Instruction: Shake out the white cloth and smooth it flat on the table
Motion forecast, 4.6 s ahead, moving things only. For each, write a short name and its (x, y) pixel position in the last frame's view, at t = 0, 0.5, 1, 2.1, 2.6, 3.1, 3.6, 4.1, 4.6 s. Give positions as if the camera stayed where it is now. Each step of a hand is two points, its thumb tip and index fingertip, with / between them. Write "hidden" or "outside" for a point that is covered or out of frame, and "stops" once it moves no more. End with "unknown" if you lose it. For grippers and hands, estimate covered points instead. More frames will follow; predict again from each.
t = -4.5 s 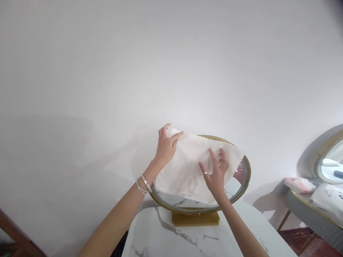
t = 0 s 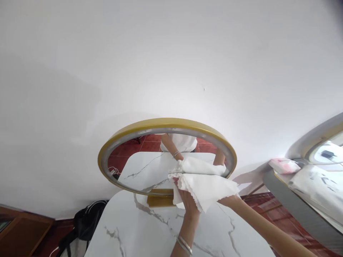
white cloth: hidden (217, 154) (189, 147) (169, 173) (224, 171) (206, 219) (196, 250) outside outside

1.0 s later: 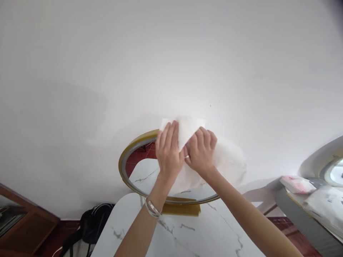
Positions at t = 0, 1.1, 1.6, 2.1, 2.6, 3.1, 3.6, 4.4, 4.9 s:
white cloth: (198, 151) (178, 177) (229, 179) (211, 230) outside outside outside outside outside
left hand: (183, 142)/(179, 123) (169, 173)/(160, 163) (227, 176)/(234, 162) (207, 249)/(214, 229) outside outside outside outside outside
right hand: (186, 145)/(187, 132) (172, 173)/(175, 173) unknown

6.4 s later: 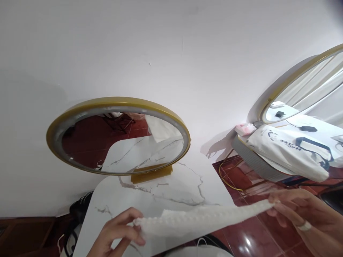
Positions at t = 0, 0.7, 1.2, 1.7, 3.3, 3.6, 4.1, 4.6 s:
white cloth: (196, 225) (195, 202) (195, 193) (192, 183) (197, 192) (193, 176) (198, 196) (197, 185)
left hand: (137, 230)/(140, 244) (177, 191)/(177, 180) (179, 169)/(173, 166) unknown
right hand: (271, 204)/(275, 200) (200, 184)/(199, 176) (188, 168)/(187, 159) (186, 161)/(185, 154) (206, 198)/(207, 182) (199, 176)/(200, 165) (207, 208)/(207, 189) (207, 194)/(205, 180)

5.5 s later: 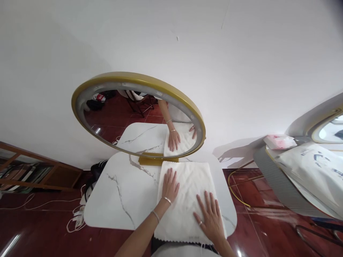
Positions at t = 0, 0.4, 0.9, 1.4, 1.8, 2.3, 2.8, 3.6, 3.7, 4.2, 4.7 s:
white cloth: (188, 199) (186, 196) (162, 196) (169, 197) (153, 193) (131, 191) (128, 192) (129, 179) (127, 183) (124, 180) (121, 200)
left hand: (178, 184)/(178, 173) (177, 176)/(175, 164) (154, 176)/(152, 164) (184, 179)/(184, 166) (166, 176)/(168, 164) (147, 176)/(149, 164) (129, 175)/(129, 166) (131, 166)/(130, 157) (131, 169)/(129, 160) (120, 167)/(118, 160) (117, 205)/(115, 191)
right hand: (195, 211)/(198, 196) (191, 220)/(188, 202) (164, 230)/(160, 207) unknown

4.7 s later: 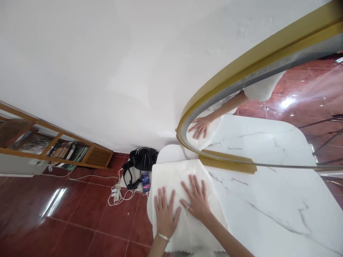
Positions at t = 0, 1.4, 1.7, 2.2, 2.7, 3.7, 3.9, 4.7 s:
white cloth: (183, 202) (226, 210) (208, 213) (227, 213) (226, 209) (291, 188) outside outside
left hand: (176, 205)/(174, 190) (216, 208)/(217, 193) (195, 208)/(197, 197) (210, 206)/(210, 195) (198, 179)/(197, 177) unknown
right hand: (182, 198)/(182, 181) (221, 209)/(225, 194) (204, 211)/(206, 197) (222, 227)/(222, 210) (219, 235)/(220, 207) (281, 183)/(284, 161) outside unknown

